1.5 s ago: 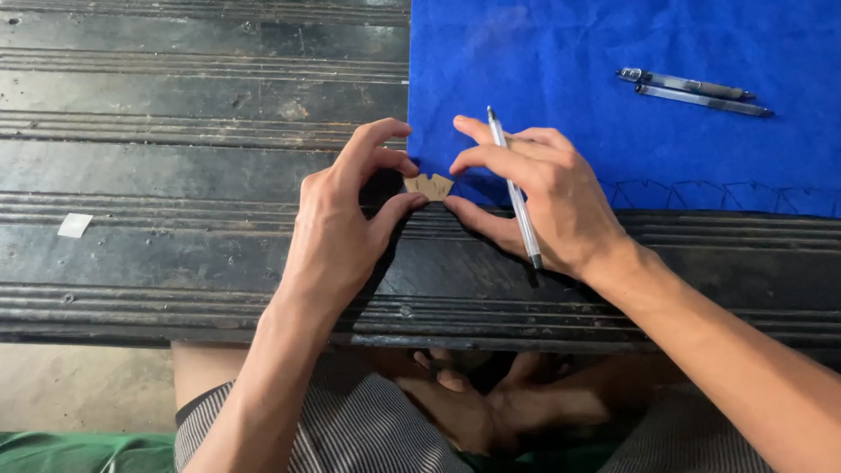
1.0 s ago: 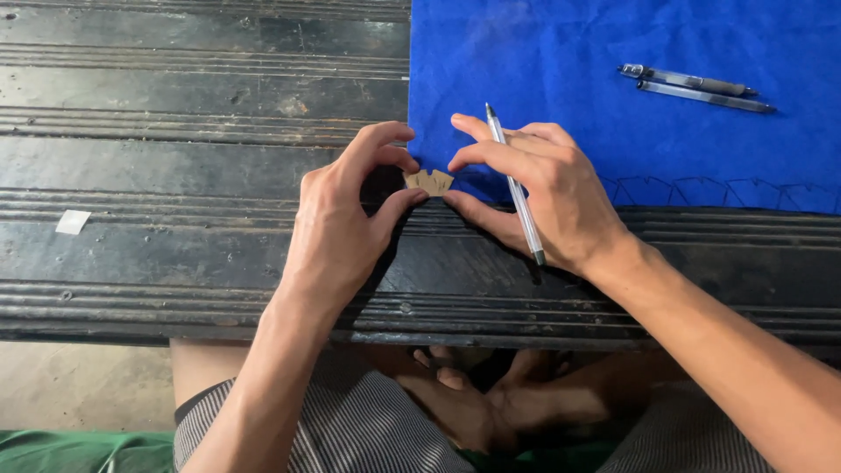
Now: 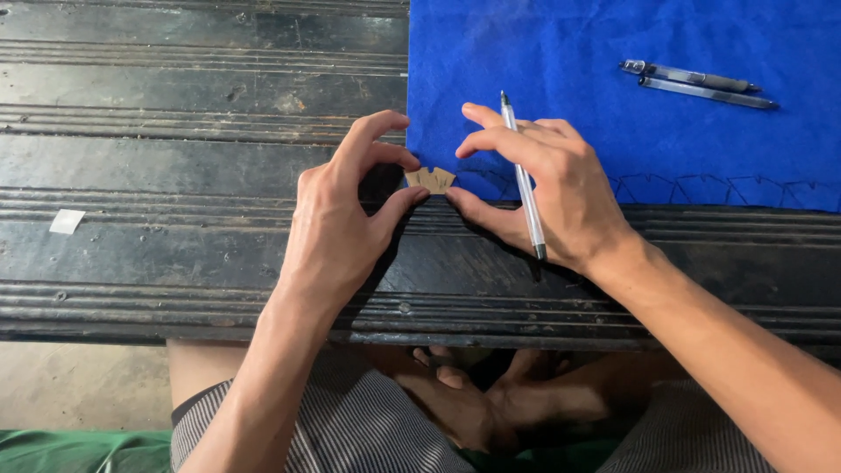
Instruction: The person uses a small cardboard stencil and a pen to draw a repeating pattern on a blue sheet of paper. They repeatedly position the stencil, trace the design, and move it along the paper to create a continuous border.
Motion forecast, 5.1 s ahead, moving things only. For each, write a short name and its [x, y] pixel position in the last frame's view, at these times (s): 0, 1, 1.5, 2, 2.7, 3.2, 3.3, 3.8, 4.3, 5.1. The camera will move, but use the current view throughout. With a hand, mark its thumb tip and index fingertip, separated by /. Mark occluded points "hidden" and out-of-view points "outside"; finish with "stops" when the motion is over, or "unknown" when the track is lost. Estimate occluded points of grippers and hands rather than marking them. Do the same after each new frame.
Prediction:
clear ballpoint pen with black end cap: [523, 177] [513, 182] [510, 194] [511, 185] [505, 183] [508, 176] [529, 168] [510, 182] [525, 168] [514, 182]
left hand: [424, 190]/[408, 125] [432, 190]/[410, 126] [412, 175]/[407, 121] [431, 186]/[409, 127] [433, 188]/[410, 126] [430, 186]/[425, 137] [425, 179]/[430, 128] [444, 188]/[426, 135] [436, 183]/[427, 148] [423, 193]/[433, 126]
right hand: [452, 197]/[464, 158] [452, 185]/[453, 165] [453, 202]/[453, 191] [452, 191]/[452, 178] [462, 177]/[432, 158] [471, 160]/[438, 137] [470, 160]/[471, 142] [459, 178]/[445, 154] [467, 162]/[463, 140] [458, 181]/[449, 162]

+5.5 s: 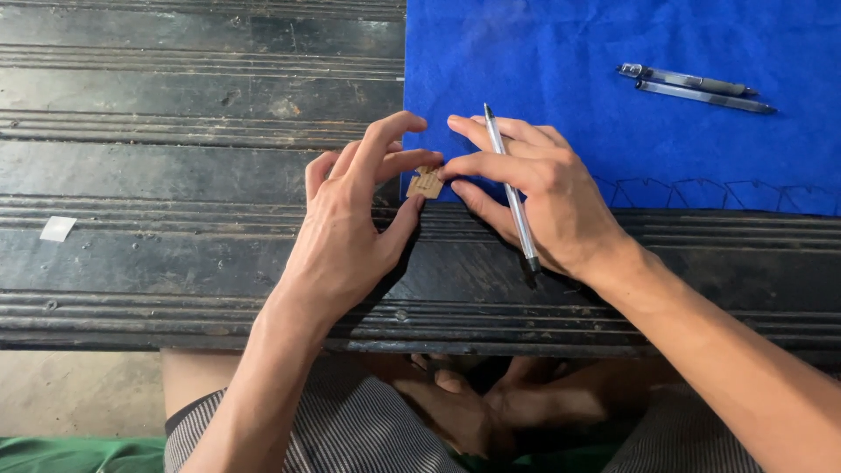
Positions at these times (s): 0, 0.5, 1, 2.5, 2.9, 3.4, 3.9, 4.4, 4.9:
clear ballpoint pen with black end cap: [511, 188] [540, 175] [507, 200] [507, 198] [509, 195] [509, 195] [578, 164] [561, 153] [531, 164]
left hand: [415, 203]/[426, 133] [411, 206]/[426, 133] [419, 198]/[426, 135] [412, 189]/[408, 125] [384, 169]/[398, 125] [435, 187]/[430, 182] [434, 187]/[419, 187] [430, 184]/[422, 188] [426, 183]/[419, 195]
right hand: [456, 186]/[447, 175] [498, 149]/[485, 151] [457, 192]/[439, 180] [462, 183]/[443, 179] [459, 185]/[442, 180] [463, 188]/[442, 178] [535, 125]/[520, 139] [497, 122]/[484, 141] [456, 191]/[464, 188]

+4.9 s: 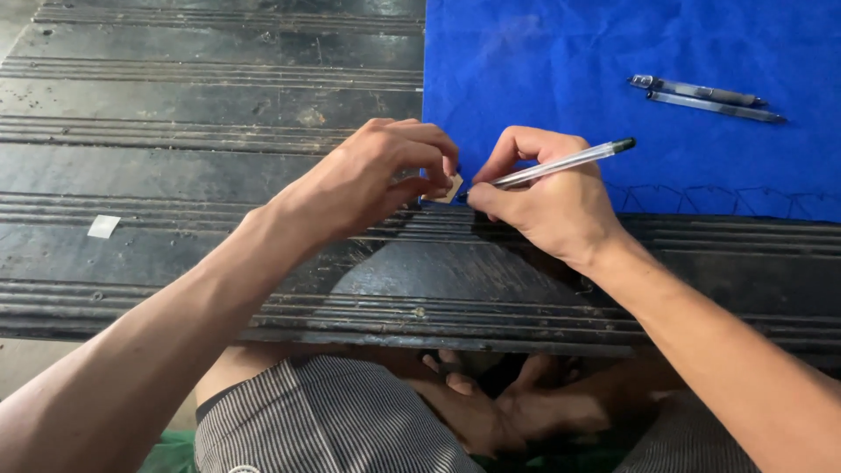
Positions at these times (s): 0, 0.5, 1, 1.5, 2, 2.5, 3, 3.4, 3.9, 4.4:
clear ballpoint pen with black end cap: [547, 168] [554, 171] [550, 171] [552, 170] [560, 165] [566, 162] [567, 162] [550, 171] [548, 176] [544, 177]
right hand: [474, 193]/[482, 190] [475, 187]/[491, 187] [471, 189]/[490, 188] [474, 185]/[490, 186] [481, 175]/[496, 177] [491, 164]/[499, 170] [490, 162]/[498, 172] [472, 187]/[486, 184] [467, 195]/[485, 194] [467, 199]/[485, 197]

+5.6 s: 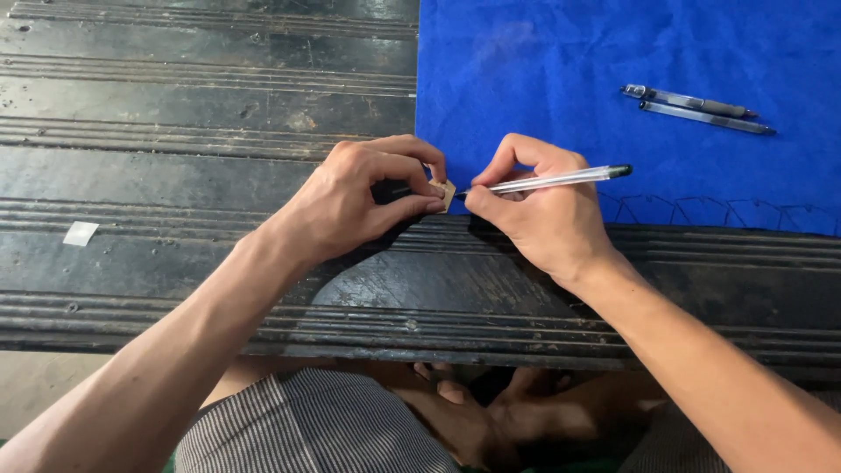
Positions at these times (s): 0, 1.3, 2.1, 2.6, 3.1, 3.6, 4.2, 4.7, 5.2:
right hand: [471, 192]/[486, 197] [467, 199]/[485, 204] [471, 193]/[489, 200] [468, 192]/[489, 199] [463, 199]/[487, 207] [458, 205]/[484, 208] [469, 195]/[492, 199] [470, 194]/[493, 200] [464, 202]/[487, 208]

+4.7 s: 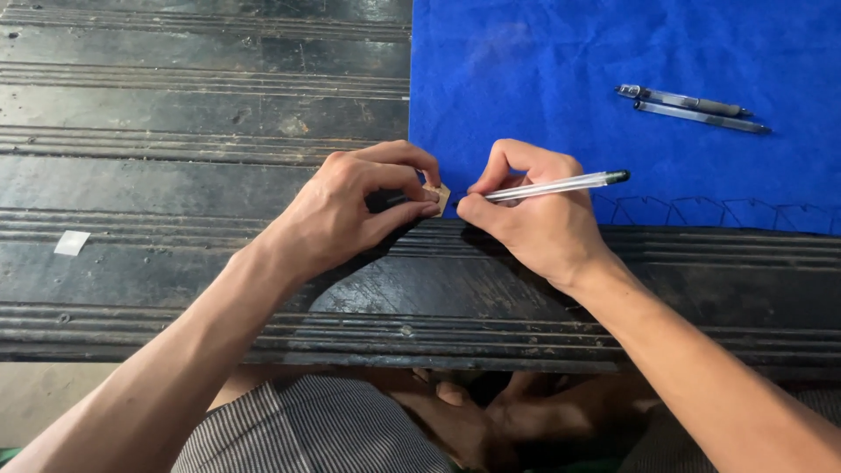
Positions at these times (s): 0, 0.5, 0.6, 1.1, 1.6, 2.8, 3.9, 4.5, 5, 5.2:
clear ballpoint pen with black end cap: [540, 189] [535, 196] [533, 202] [534, 198] [536, 190] [550, 188] [505, 177] stops
left hand: [437, 205]/[427, 214] [436, 208]/[426, 214] [436, 210]/[426, 214] [436, 208]/[427, 215] [437, 210]/[426, 217] [435, 210]/[426, 217] [440, 202]/[440, 215] [450, 208]/[447, 212] [452, 227]/[443, 206] [444, 227]/[442, 210]
right hand: [464, 200]/[487, 206] [458, 208]/[481, 213] [452, 220]/[475, 218] [454, 211]/[479, 215] [465, 195]/[486, 199] [457, 199]/[482, 201] [439, 190]/[461, 190] stops

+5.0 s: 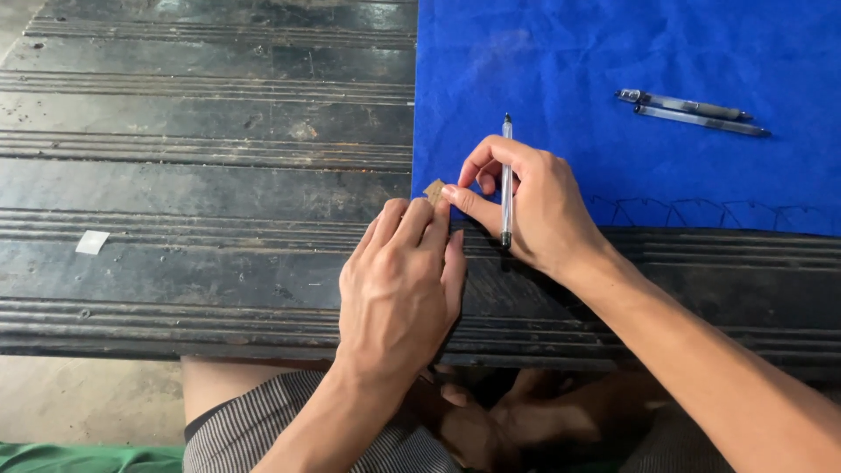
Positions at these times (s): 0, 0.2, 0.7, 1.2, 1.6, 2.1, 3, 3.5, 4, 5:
clear ballpoint pen with black end cap: [507, 181] [507, 182] [499, 173] [535, 100] [488, 126] [454, 103] [451, 110] [453, 104] stops
left hand: [455, 229]/[446, 209] [447, 230]/[445, 213] [448, 226]/[439, 200] [443, 241]/[436, 209] [443, 251]/[441, 217] [442, 244]/[439, 210] stops
right hand: [446, 192]/[465, 193] [447, 193]/[464, 192] [442, 190]/[461, 181] [494, 71]/[473, 86] [447, 74]/[429, 154] [395, 149]/[432, 162] [402, 164]/[433, 169] [414, 153]/[440, 161] [407, 159]/[434, 165] [406, 157]/[437, 161]

